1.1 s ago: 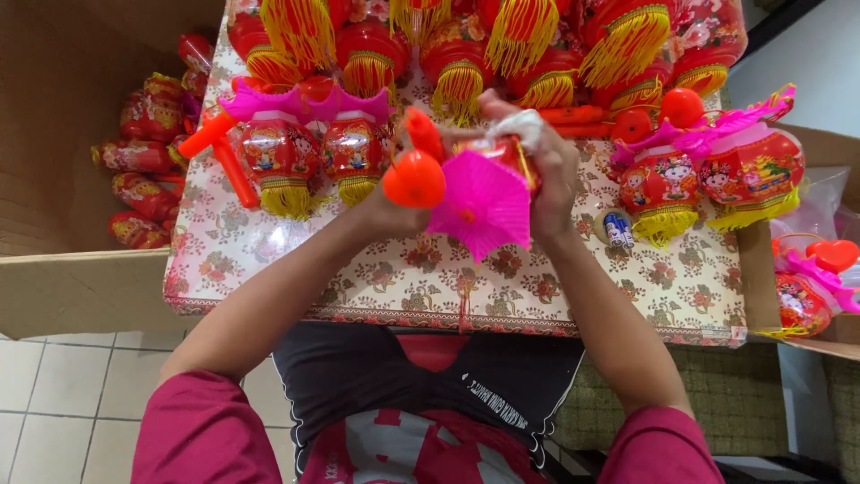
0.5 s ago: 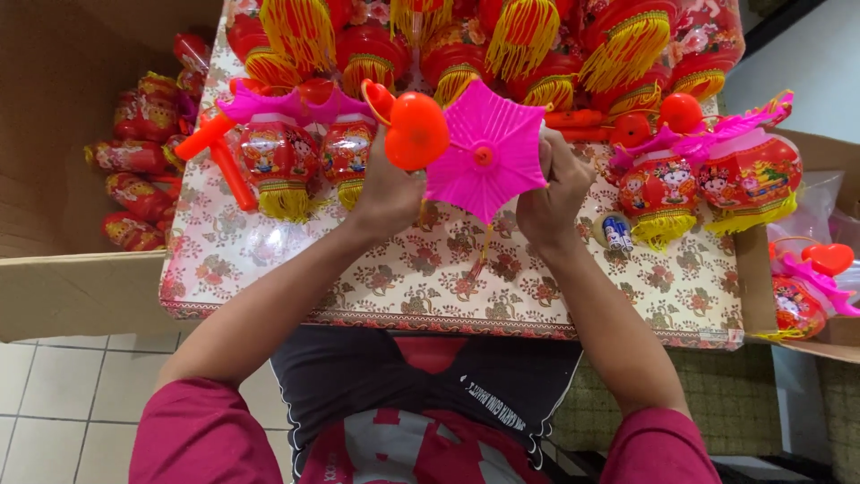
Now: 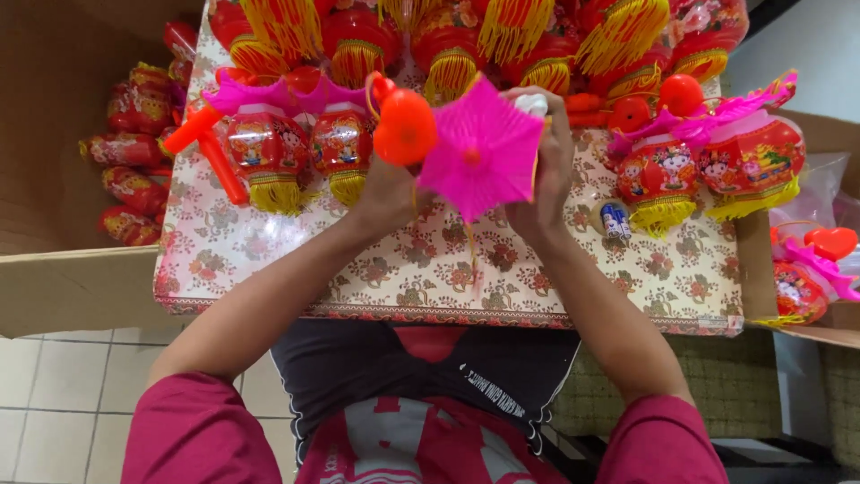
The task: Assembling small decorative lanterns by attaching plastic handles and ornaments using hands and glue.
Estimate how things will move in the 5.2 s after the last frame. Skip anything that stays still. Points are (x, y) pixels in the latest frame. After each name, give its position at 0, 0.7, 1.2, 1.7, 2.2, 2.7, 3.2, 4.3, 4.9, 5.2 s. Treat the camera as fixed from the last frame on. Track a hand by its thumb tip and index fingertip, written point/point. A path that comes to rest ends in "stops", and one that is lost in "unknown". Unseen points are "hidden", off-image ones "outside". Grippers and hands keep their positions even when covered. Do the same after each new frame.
red lantern with pink roof and orange handle: (478, 156) (471, 146) (477, 155) (490, 180) (472, 133) (457, 126) (463, 119) (485, 164) (492, 148) (468, 130)
small white cloth wad: (532, 105) (554, 92) (526, 112) (501, 125) (511, 119) (520, 113) (533, 123) (543, 133) (547, 125) (520, 121)
left hand: (462, 176)/(441, 120) (459, 188)/(444, 128) (473, 199)/(463, 138) (471, 207)/(460, 148) (455, 187)/(444, 130) (441, 148)/(425, 103) (435, 150)/(414, 103) (482, 218)/(454, 147) (466, 195)/(439, 116) (466, 180)/(422, 104)
right hand: (535, 128)/(510, 110) (575, 108)/(562, 90) (537, 133)/(518, 118) (500, 143)/(468, 114) (546, 112)/(498, 128) (523, 128)/(484, 125) (522, 135)/(515, 95) (547, 152)/(516, 135) (548, 166)/(529, 105) (515, 168)/(534, 100)

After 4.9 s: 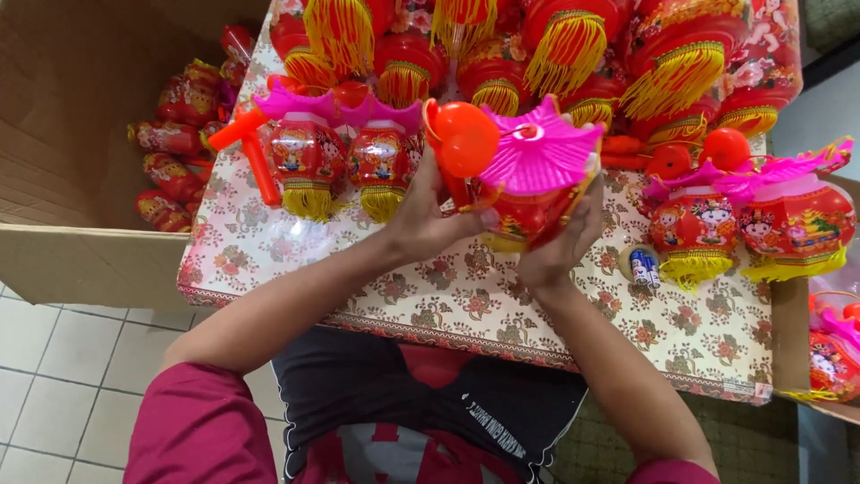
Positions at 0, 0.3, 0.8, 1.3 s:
red lantern with pink roof and orange handle: (531, 181) (509, 161) (486, 145) (470, 133)
small white cloth wad: (591, 167) (564, 159) (532, 153) (491, 187)
left hand: (498, 225)/(480, 143) (500, 210)/(465, 129) (497, 201)/(442, 120) (486, 194)/(437, 118)
right hand: (587, 208)/(574, 144) (553, 206)/(580, 140) (524, 191)/(548, 143) (491, 191)/(496, 161)

